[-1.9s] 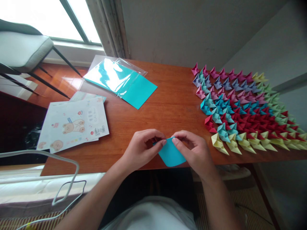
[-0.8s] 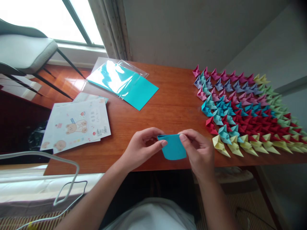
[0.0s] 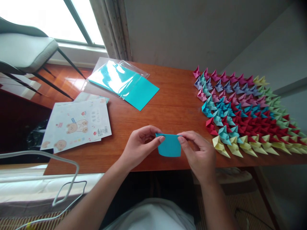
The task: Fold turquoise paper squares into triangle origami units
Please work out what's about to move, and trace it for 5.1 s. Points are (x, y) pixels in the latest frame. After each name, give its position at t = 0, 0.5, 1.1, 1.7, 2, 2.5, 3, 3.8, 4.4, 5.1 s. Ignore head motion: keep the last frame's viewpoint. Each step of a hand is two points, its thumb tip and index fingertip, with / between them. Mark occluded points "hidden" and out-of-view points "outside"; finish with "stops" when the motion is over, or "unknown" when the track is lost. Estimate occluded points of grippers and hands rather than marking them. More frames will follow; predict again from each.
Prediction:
folded turquoise paper square: (169, 145) (171, 145) (180, 147) (175, 147) (174, 147) (173, 148) (175, 146) (179, 141) (183, 138) (178, 141)
left hand: (167, 138)/(162, 136) (166, 139)/(164, 133) (165, 140)/(167, 140) (168, 139)/(164, 137) (167, 136)/(163, 138) (166, 135)/(164, 136) (167, 138)/(164, 142) (171, 140)/(163, 153) (173, 142)/(160, 155) (173, 151)/(181, 132)
right hand: (180, 139)/(177, 139) (182, 139)/(180, 139) (186, 141)/(183, 141) (186, 140)/(184, 140) (185, 140)/(183, 140) (185, 139)/(183, 139) (187, 137)/(185, 137) (193, 132)/(191, 133) (197, 131)/(195, 131) (191, 137)/(190, 136)

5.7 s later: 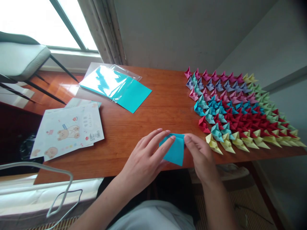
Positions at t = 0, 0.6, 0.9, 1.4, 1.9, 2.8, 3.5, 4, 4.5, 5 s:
folded turquoise paper square: (174, 149) (169, 146) (162, 143) stops
left hand: (165, 157)/(174, 139) (162, 172)/(168, 150) (150, 143)/(153, 137) (149, 144)/(157, 134) (150, 143)/(157, 133) (150, 143)/(157, 134) (151, 144)/(158, 134) (151, 144)/(156, 136) (150, 144)/(156, 136) (154, 145)/(158, 138)
right hand: (184, 136)/(177, 141) (179, 136)/(178, 140) (172, 134)/(172, 138) (174, 133)/(174, 136) (174, 140)/(167, 134) (169, 153)/(161, 149) stops

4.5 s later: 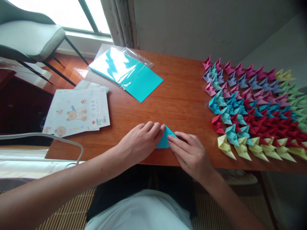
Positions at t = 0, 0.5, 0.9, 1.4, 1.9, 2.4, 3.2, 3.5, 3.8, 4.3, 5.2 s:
left hand: (156, 137)/(163, 129) (160, 138)/(165, 132) (160, 146)/(165, 140) (160, 147)/(166, 139) (160, 148)/(167, 140) (163, 151)/(167, 141) (163, 150)/(167, 141) (163, 153)/(167, 141) (165, 154)/(168, 142) (169, 142)/(166, 142) (160, 131)/(160, 125)
right hand: (174, 148)/(166, 143) (174, 149)/(167, 143) (175, 149)/(166, 143) (175, 149)/(166, 143) (175, 151)/(166, 147) (168, 126)/(172, 129) (186, 143)/(195, 147) (188, 141)/(190, 146) (180, 144)/(183, 147) (162, 162)/(162, 166) (180, 126)/(181, 120)

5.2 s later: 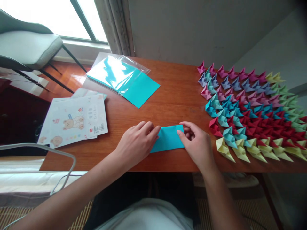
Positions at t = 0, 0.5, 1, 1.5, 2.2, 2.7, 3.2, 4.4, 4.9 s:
left hand: (158, 136)/(159, 130) (154, 138)/(161, 130) (153, 138)/(160, 130) (154, 138)/(160, 130) (159, 148)/(164, 143) (160, 148)/(165, 141) (160, 148)/(165, 142) (159, 148)/(165, 142) (157, 147)/(165, 141)
right hand: (179, 131)/(179, 124) (179, 131)/(179, 125) (180, 136)/(175, 135) (174, 152)/(164, 149) (174, 151)/(165, 148) (174, 151)/(166, 148) (173, 152)/(166, 150) (185, 146)/(194, 152) (179, 144)/(181, 146)

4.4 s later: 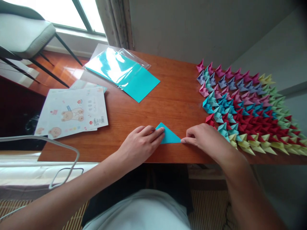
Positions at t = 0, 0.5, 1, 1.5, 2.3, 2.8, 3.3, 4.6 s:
folded turquoise paper square: (166, 135) (165, 134) (167, 136) (172, 141) (172, 140) (173, 135) (173, 138) (170, 145)
left hand: (158, 141)/(163, 135) (156, 140)/(164, 134) (167, 144)/(171, 123) (178, 147)/(179, 126) (177, 144)/(180, 126) (171, 138)/(168, 128) (169, 146)/(175, 126) (176, 148)/(175, 142)
right hand: (183, 140)/(191, 145) (177, 137)/(179, 140) (184, 129)/(181, 131) (176, 136)/(179, 122) (173, 137)/(175, 122) (178, 134)/(175, 124) (180, 134)/(172, 129) (176, 135)/(173, 133)

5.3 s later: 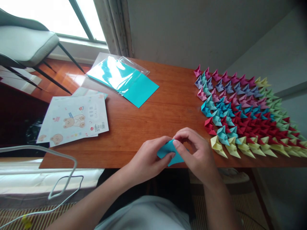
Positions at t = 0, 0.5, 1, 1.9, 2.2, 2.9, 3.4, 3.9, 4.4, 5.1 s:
folded turquoise paper square: (170, 152) (171, 154) (172, 155) (166, 136) (168, 136) (175, 131) (174, 131) (173, 135) (170, 137) (169, 139)
left hand: (174, 155)/(176, 151) (176, 152)/(168, 156) (175, 149)/(165, 158) (168, 130)/(163, 138) (168, 132)/(164, 138) (169, 134)/(164, 138) (169, 136)/(165, 141) (175, 135)/(169, 140) (167, 133)/(162, 143) (169, 138)/(167, 143)
right hand: (175, 141)/(175, 144) (175, 139)/(175, 144) (173, 140)/(173, 142) (169, 146)/(169, 145) (170, 146)/(171, 142) (172, 140)/(172, 144) (172, 140)/(172, 143) (167, 144)/(167, 145) (194, 136)/(187, 134) (179, 134)/(177, 135)

